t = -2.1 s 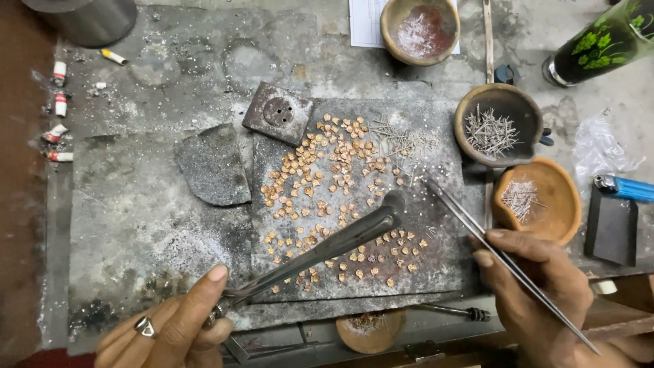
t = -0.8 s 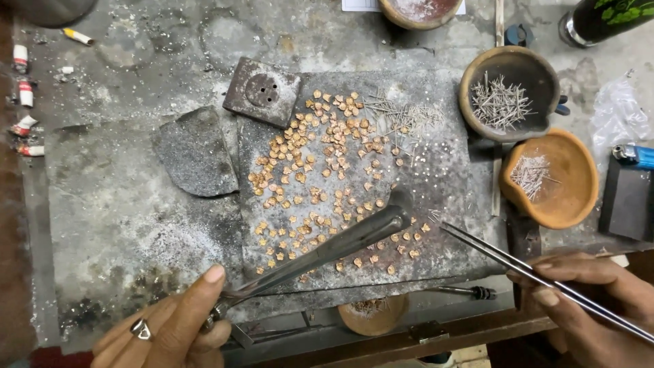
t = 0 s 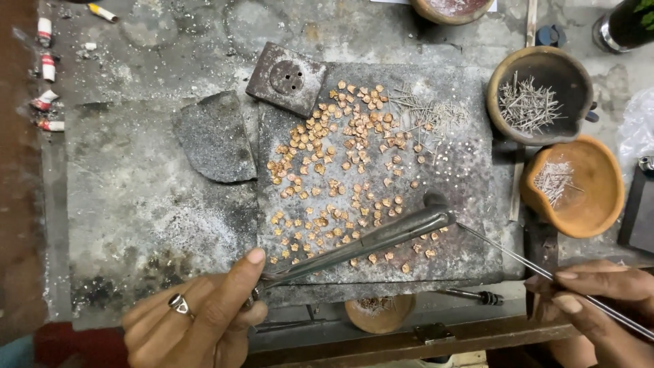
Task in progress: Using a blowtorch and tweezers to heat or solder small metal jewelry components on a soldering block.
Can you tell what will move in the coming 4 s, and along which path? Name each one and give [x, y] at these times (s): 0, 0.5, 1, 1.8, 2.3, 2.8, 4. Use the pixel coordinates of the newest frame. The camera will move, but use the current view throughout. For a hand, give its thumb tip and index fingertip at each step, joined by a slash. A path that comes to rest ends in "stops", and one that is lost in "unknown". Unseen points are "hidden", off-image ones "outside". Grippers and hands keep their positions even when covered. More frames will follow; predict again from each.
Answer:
metal blowtorch: [347, 252] [348, 253] [347, 252] [355, 250] [358, 250] [357, 249] [280, 323]
long steel tweezers: [556, 280] [558, 279] [561, 278] [553, 281] [547, 277] [545, 277] [488, 310]
left hand: [248, 280]/[257, 257] [251, 280]/[257, 255] [255, 278]/[260, 257] [270, 283]/[268, 255] [275, 282]/[271, 252] [277, 283]/[271, 251] [164, 330]/[175, 309]
right hand: [558, 292]/[557, 282] [567, 293]/[562, 280] [555, 286]/[567, 284] [515, 263]/[527, 252] [512, 261]/[523, 250] [514, 260]/[522, 249] [485, 322]/[484, 299]

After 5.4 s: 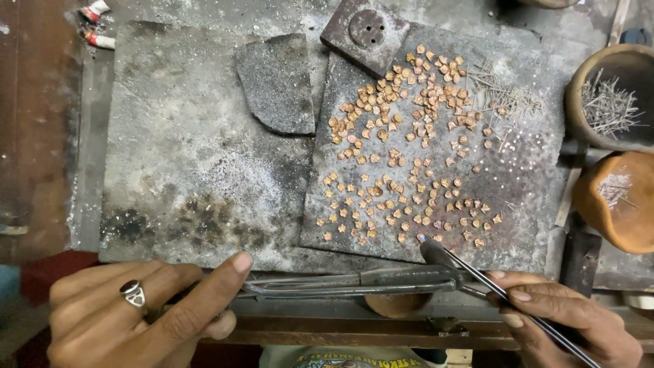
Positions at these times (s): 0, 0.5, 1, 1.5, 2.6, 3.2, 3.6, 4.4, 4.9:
metal blowtorch: [342, 283] [343, 281] [322, 256] [297, 236] [436, 220] [470, 220] [469, 222] [468, 220] [399, 202]
long steel tweezers: [516, 305] [517, 303] [521, 307] [517, 314] [619, 298] [605, 289] [607, 289] [605, 286] [558, 282]
left hand: [237, 271]/[244, 261] [237, 267]/[246, 259] [193, 290]/[197, 233] [196, 325]/[181, 238] [308, 226]/[336, 204] [370, 225]/[379, 204] [371, 226]/[381, 206] [379, 228]/[379, 207] [256, 224]/[280, 207]
right hand: [503, 311]/[511, 289] [503, 309]/[511, 289] [501, 307]/[510, 289] [511, 325]/[523, 297] [600, 304]/[610, 290] [575, 273]/[591, 270] [574, 270]/[590, 264] [574, 270]/[590, 261] [570, 291]/[544, 284]

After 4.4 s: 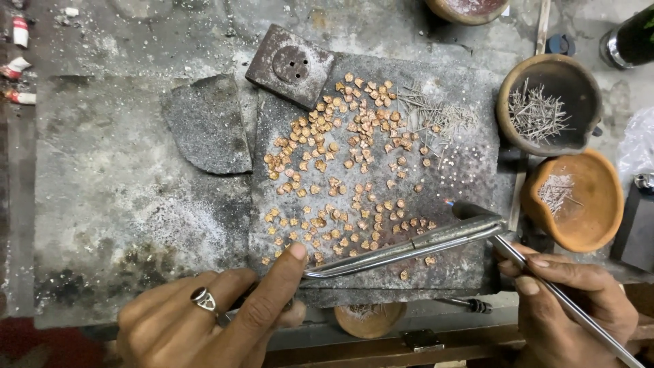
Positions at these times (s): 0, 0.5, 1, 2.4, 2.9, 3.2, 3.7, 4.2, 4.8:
metal blowtorch: [393, 252] [324, 241] [287, 306] [289, 312] [289, 310] [276, 296] [232, 273] [346, 267] [379, 247]
long steel tweezers: [555, 291] [522, 285] [478, 311] [475, 315] [474, 316] [477, 317] [481, 321] [564, 305] [550, 289]
left hand: [310, 268]/[302, 250] [178, 281]/[192, 265] [159, 316]/[169, 299] [184, 322]/[176, 304] [182, 316]/[175, 303] [124, 337]/[137, 293] [107, 303]/[95, 267] [219, 324]/[227, 258] [282, 267]/[284, 247]
right hand: [525, 278]/[539, 268] [534, 293]/[510, 288] [474, 322]/[470, 296] [458, 315]/[461, 296] [459, 315]/[459, 293] [456, 315]/[458, 294] [478, 337]/[489, 309] [538, 296]/[540, 286] [525, 279]/[543, 265]

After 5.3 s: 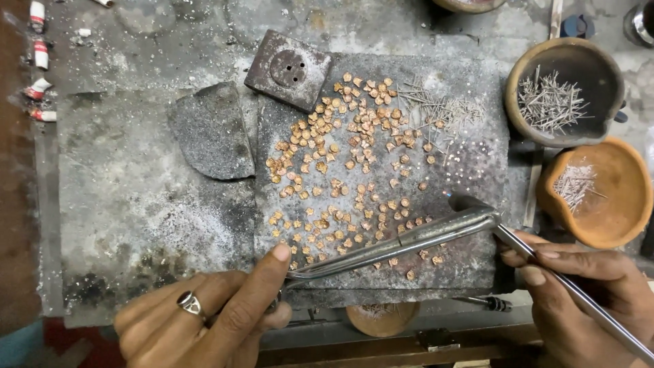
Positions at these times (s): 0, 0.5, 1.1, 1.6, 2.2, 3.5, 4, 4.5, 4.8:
metal blowtorch: [380, 251] [386, 249] [269, 282] [256, 311] [257, 315] [248, 296] [255, 288] [275, 267] [349, 262]
long steel tweezers: [565, 284] [566, 286] [476, 292] [456, 298] [466, 305] [461, 303] [453, 314] [571, 287] [587, 276]
left hand: [286, 263]/[284, 250] [294, 267]/[285, 251] [134, 306]/[141, 297] [140, 331]/[144, 315] [139, 338]/[147, 318] [130, 333]/[118, 307] [143, 364]/[134, 293] outside/[162, 289] [228, 307]/[234, 267]
right hand: [531, 267]/[551, 263] [533, 267]/[556, 262] [498, 326]/[501, 300] [457, 314]/[461, 297] [458, 311]/[453, 295] [457, 310]/[451, 292] [439, 329]/[455, 307] [563, 289]/[580, 283] [564, 273]/[587, 269]

